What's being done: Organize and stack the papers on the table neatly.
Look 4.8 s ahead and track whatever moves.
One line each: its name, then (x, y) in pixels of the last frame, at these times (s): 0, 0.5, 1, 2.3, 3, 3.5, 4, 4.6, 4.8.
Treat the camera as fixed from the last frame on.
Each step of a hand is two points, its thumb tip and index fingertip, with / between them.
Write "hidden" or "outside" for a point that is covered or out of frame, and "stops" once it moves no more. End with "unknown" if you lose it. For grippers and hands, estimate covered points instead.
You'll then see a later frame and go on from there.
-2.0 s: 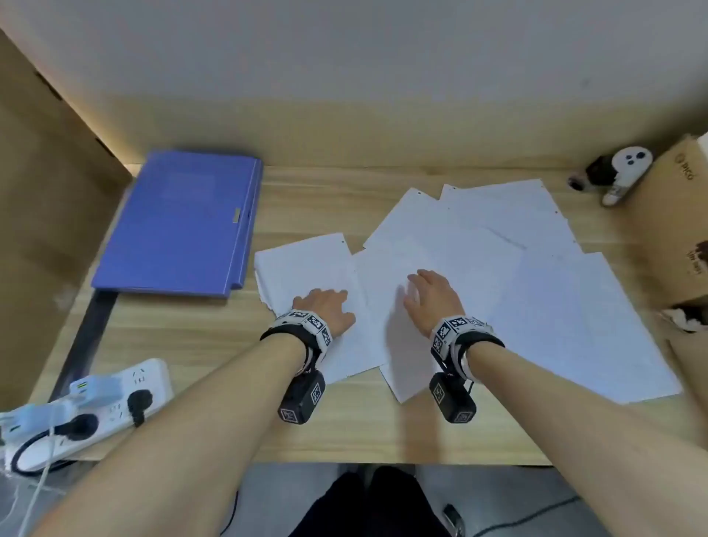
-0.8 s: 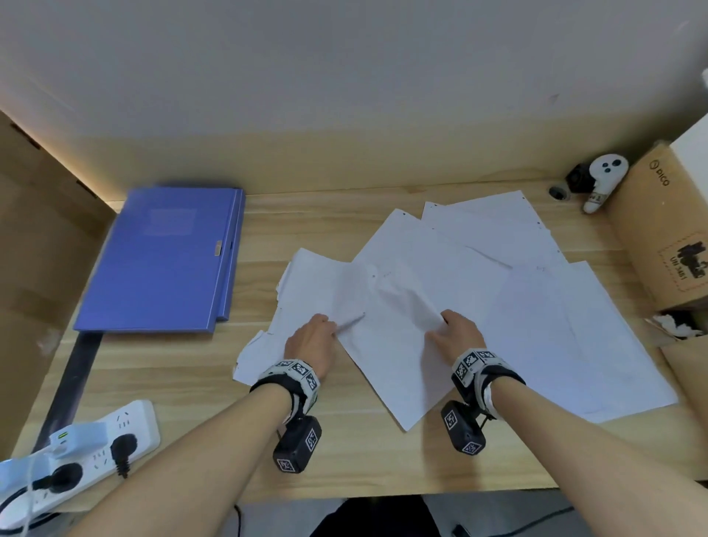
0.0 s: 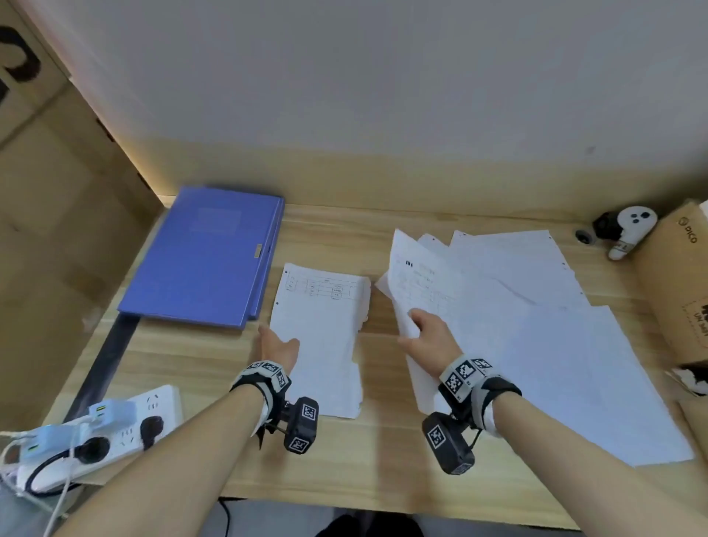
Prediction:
white papers with small printed table: (319, 338) (288, 320) stops
white printed form papers: (426, 310) (350, 361) (340, 369) stops
white printed text papers: (481, 293) (481, 293) (481, 293) (475, 302) (477, 297) (520, 240) (452, 346) (405, 287) (405, 287)
white form papers with ragged edges: (586, 379) (586, 379) (586, 379) (577, 358) (574, 373) (566, 353) (600, 316) (470, 335) (466, 344)
left hand: (294, 344)/(269, 327) (269, 375)/(272, 363) (343, 315)/(343, 303) (495, 281)/(491, 273) (497, 258)/(501, 253) (511, 217)/(517, 217) (429, 341)/(434, 348) (388, 351)/(398, 347) (381, 347)/(385, 349)
right hand: (402, 343)/(415, 336) (305, 373)/(312, 386) (425, 351)/(418, 361) (630, 348)/(621, 344) (599, 357)/(622, 361) (610, 357)/(615, 357) (634, 316)/(642, 325) (441, 350)/(451, 353) (428, 338)/(433, 349)

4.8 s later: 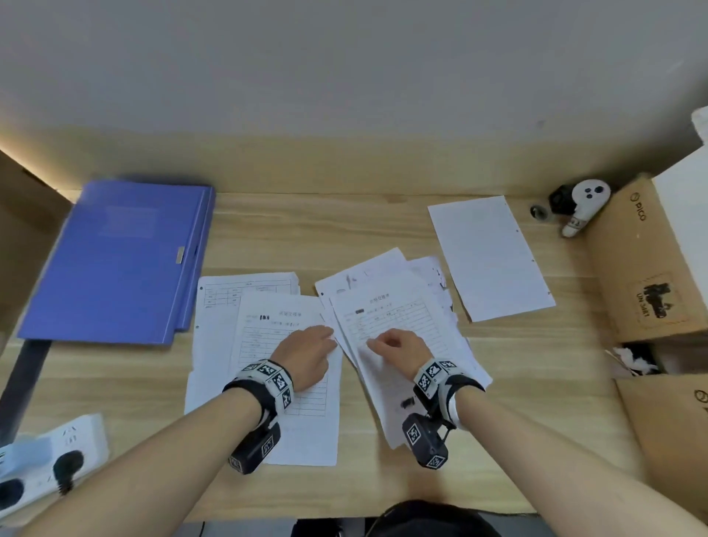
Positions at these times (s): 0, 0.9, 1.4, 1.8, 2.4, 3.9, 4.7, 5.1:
white form papers with ragged edges: (404, 349) (413, 325) (413, 325) (413, 325) (413, 325) (413, 325) (385, 321) hidden
white document with bold heading: (490, 258) (494, 247) (507, 235) (420, 236) (357, 346) (401, 310) (445, 309) (444, 305)
left hand: (320, 353)/(327, 352) (378, 298)/(387, 281) (382, 290)/(385, 273) (340, 277)/(351, 248) (316, 356)/(321, 338) (349, 334)/(344, 333) (355, 310)/(349, 317) (359, 313)/(351, 323)
right hand: (368, 342)/(375, 350) (515, 291)/(540, 289) (524, 262)/(527, 262) (448, 287)/(451, 288) (371, 396)/(381, 387) (434, 329)/(444, 324) (476, 323)/(479, 314) (473, 312)/(477, 312)

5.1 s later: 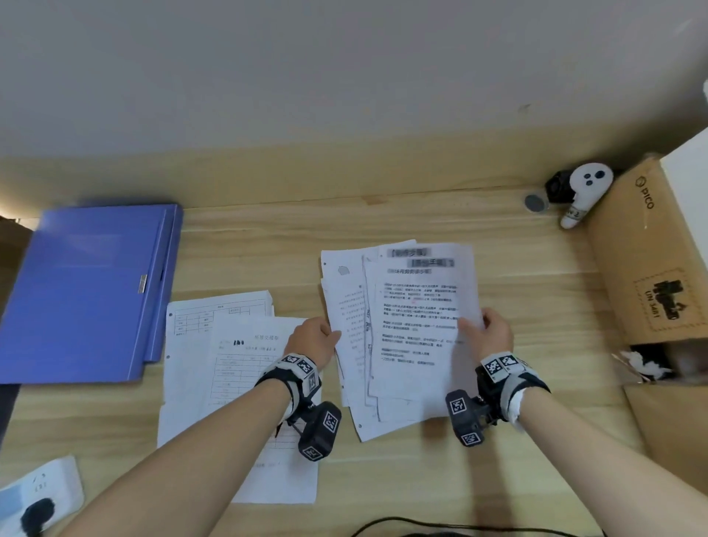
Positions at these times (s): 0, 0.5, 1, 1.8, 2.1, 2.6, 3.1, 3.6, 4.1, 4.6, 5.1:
white document with bold heading: (420, 327) (415, 331) (397, 331) (395, 322) (398, 335) (400, 331) (312, 373) (245, 405) (263, 395) (236, 375) (239, 385)
left hand: (338, 332)/(330, 342) (337, 318)/(333, 340) (365, 337)/(368, 325) (365, 311)/(364, 286) (363, 327)/(366, 296) (366, 340)/(362, 320) (281, 374)/(281, 356) (185, 397)/(186, 376) (187, 387)/(191, 354) (194, 372)/(186, 346) (209, 381)/(209, 368)
right hand: (462, 322)/(466, 322) (451, 324)/(454, 319) (426, 321)/(438, 313) (427, 307)/(444, 273) (434, 324)/(443, 306) (420, 340)/(428, 311) (340, 367)/(344, 355) (291, 394)/(309, 376) (303, 375)/(318, 373) (286, 355)/(319, 329) (281, 373)/(296, 354)

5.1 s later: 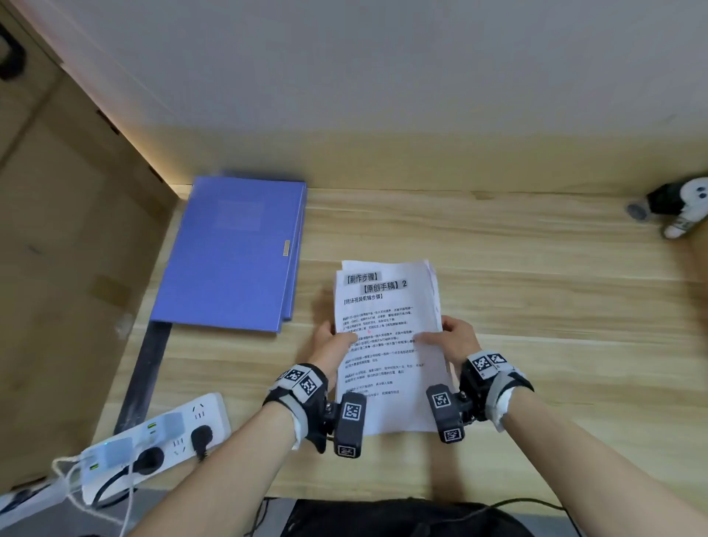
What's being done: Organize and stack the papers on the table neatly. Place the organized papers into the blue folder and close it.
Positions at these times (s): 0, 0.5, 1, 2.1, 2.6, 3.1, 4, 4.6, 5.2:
white document with bold heading: (387, 343) (470, 271) (466, 319) (489, 345) (489, 348) (495, 348) (502, 342) stops
blue folder: (230, 252) (230, 252) (230, 252) (230, 252) (230, 252) (230, 252) (238, 253) (319, 263) (370, 307)
left hand: (354, 338)/(351, 328) (427, 283)/(425, 253) (449, 316)/(439, 307) (463, 329)/(462, 327) (456, 335)/(451, 326) (398, 296)/(401, 282) (200, 278)/(178, 267) (283, 293)/(251, 277) (356, 333)/(336, 303)
right hand: (415, 339)/(422, 326) (513, 294)/(520, 258) (518, 326)/(519, 308) (534, 316)/(535, 308) (544, 322)/(552, 300) (522, 302)/(539, 278) (286, 289)/(280, 268) (374, 307)/(373, 270) (434, 340)/(425, 330)

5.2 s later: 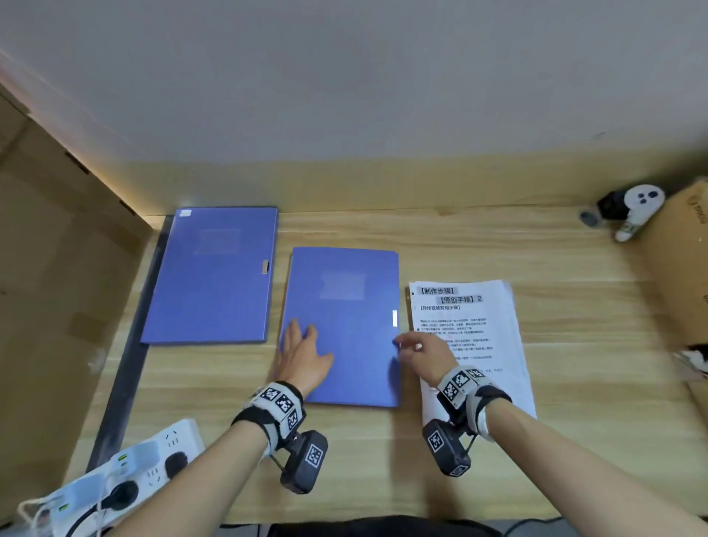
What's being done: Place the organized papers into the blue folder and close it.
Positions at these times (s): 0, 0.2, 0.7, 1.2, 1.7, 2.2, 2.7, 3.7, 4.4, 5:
white document with bold heading: (470, 352) (470, 352) (470, 352) (470, 352) (470, 352) (470, 352) (470, 352) (471, 354) (471, 355) (450, 273)
blue folder: (341, 324) (341, 325) (344, 324) (354, 328) (299, 327) (296, 325) (306, 324) (314, 324) stops
left hand: (327, 352)/(308, 323) (369, 358)/(350, 326) (402, 345)/(367, 356) (368, 332)/(359, 324) (211, 309)/(207, 236) (264, 353)/(269, 320) (307, 336)/(306, 314) (460, 386)/(453, 376) (458, 382)/(455, 376) (418, 291)/(417, 300)
right hand: (403, 353)/(395, 344) (418, 349)/(409, 343) (445, 361)/(438, 358) (412, 333)/(401, 332) (385, 346)/(380, 339) (384, 342)/(387, 330) (417, 336)/(414, 315) (506, 361)/(511, 358) (504, 362)/(501, 350) (488, 291)/(487, 280)

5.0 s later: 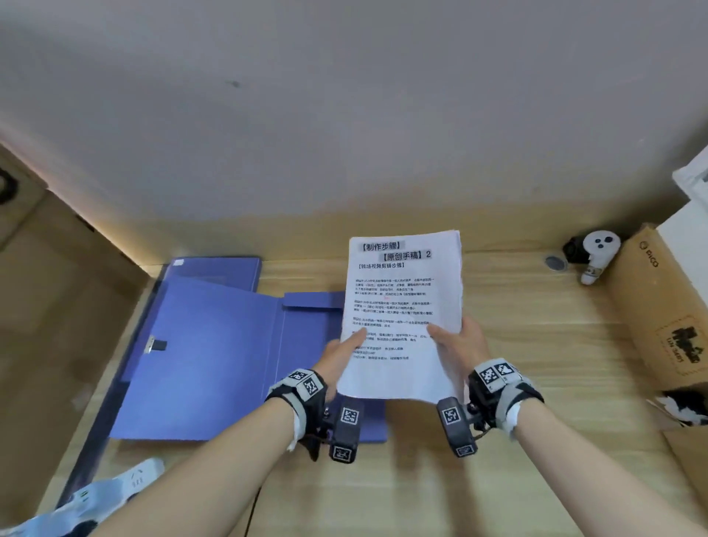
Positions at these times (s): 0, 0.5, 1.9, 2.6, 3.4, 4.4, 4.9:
white document with bold heading: (403, 316) (293, 346) (302, 354) (308, 355) (322, 357) (332, 360) (331, 363)
blue folder: (277, 360) (237, 366) (257, 362) (261, 360) (271, 358) (282, 360) (284, 363)
left hand: (368, 333)/(371, 342) (258, 370)/(264, 364) (266, 375)/(260, 365) (273, 359)/(271, 362) (302, 356)/(300, 338) (311, 392)/(309, 368) (189, 396)/(139, 387)
right hand: (433, 333)/(434, 322) (354, 357)/(363, 334) (345, 374)/(346, 344) (350, 377)/(350, 355) (347, 356)/(356, 327) (361, 399)/(365, 363) (367, 411)/(369, 366)

